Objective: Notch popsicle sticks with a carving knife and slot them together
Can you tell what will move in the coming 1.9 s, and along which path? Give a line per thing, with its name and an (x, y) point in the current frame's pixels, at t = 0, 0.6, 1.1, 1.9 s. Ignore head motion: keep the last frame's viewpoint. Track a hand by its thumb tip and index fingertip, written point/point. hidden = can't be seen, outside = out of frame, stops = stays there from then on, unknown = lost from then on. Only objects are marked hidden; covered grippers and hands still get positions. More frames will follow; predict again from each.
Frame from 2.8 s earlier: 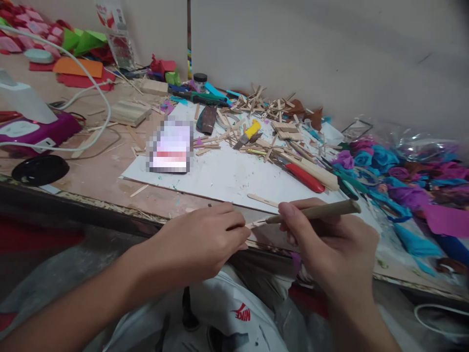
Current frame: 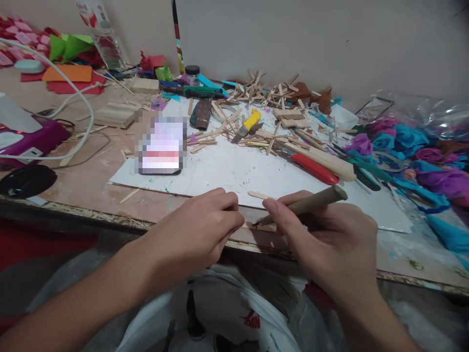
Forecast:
wooden-handled carving knife: (302, 206) (299, 203) (299, 203) (286, 216)
right hand: (279, 205)/(282, 223) (277, 204)/(281, 222) (277, 204)/(281, 220) (274, 214)/(276, 233)

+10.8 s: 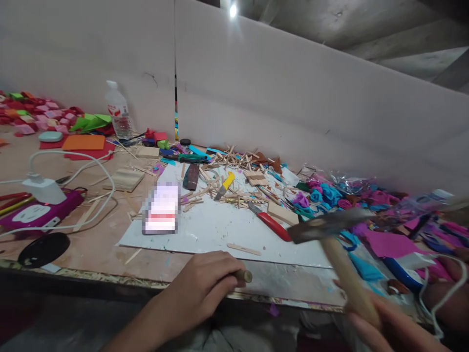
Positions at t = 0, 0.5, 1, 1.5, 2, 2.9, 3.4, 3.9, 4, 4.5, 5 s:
wooden-handled carving knife: (243, 277) (244, 277) (243, 274) (239, 266) (259, 295) (270, 273) (262, 278) (257, 269) (257, 269) (267, 268) (267, 265)
small wooden-handled hammer: hidden hidden (320, 246) (255, 227) (267, 239) stops
wooden popsicle stick: hidden hidden hidden hidden (224, 261) (223, 274) (225, 282) (227, 276) stops
left hand: (251, 282)/(262, 290) (254, 282)/(261, 291) (252, 281)/(263, 288) (240, 268)/(255, 264) (226, 280)/(229, 288) (209, 278)/(222, 288) (216, 276)/(224, 289) (225, 272)/(237, 284) (225, 272)/(237, 285) (220, 275)/(231, 286) (215, 277)/(228, 282)

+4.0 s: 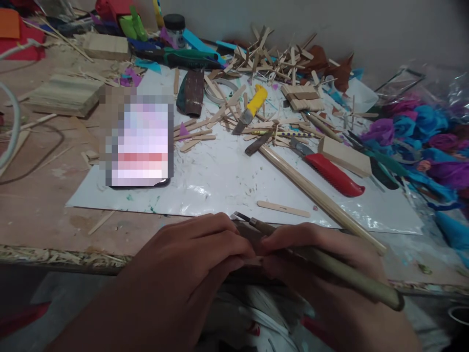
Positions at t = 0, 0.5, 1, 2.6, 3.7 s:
wooden-handled carving knife: (322, 260) (353, 267) (347, 255) (315, 246) (336, 286)
wooden popsicle stick: (253, 261) (257, 255) (250, 248) hidden (250, 252)
left hand: (251, 253)/(273, 277) (241, 251)/(261, 270) (231, 249)/(253, 254) (238, 256)/(247, 271) (230, 258)/(251, 270)
right hand: (272, 258)/(277, 259) (309, 244)/(303, 222) (319, 245)/(312, 251) (257, 241)/(266, 250) (306, 271)/(296, 260)

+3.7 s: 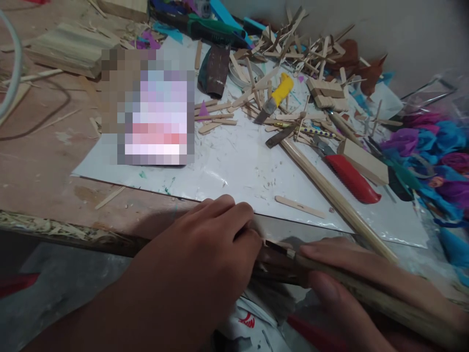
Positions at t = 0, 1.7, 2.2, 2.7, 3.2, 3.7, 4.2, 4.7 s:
wooden-handled carving knife: (363, 290) hidden (339, 219) (314, 206) (321, 206) (326, 211) (328, 213) (323, 210)
wooden popsicle stick: (265, 245) (266, 246) (261, 236) (257, 228) stops
left hand: (245, 249)/(265, 264) (240, 258)/(262, 267) (247, 255)/(263, 262) (245, 256)/(265, 259) (248, 257)/(262, 263) (247, 260)/(262, 264) (243, 247)/(263, 272) (248, 256)/(265, 265)

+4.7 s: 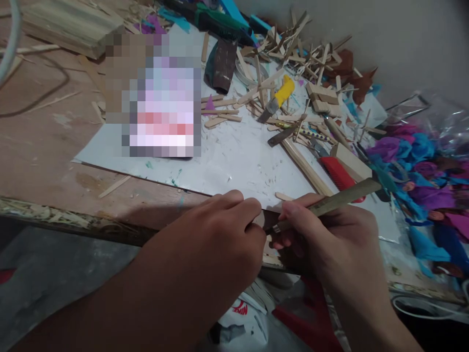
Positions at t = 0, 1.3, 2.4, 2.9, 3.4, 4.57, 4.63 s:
wooden-handled carving knife: (325, 205) (318, 202) (370, 247) (363, 256) (363, 261) (316, 124) (316, 124)
wooden popsicle stick: (259, 220) (258, 219) (264, 233) (265, 232) (266, 233) (363, 232) (374, 232)
wooden popsicle stick: (286, 198) (286, 198) (286, 198) (286, 198) (286, 198) (286, 198) (310, 193)
left hand: (251, 248)/(267, 257) (245, 245)/(264, 261) (258, 233)/(271, 247) (246, 235)/(266, 252) (246, 235)/(262, 255) unknown
right hand: (291, 200)/(295, 231) (287, 200)/(295, 226) (329, 246)/(328, 237) (315, 248)/(314, 245) (317, 250)/(313, 251) (327, 212)/(326, 223) (328, 211)/(324, 217)

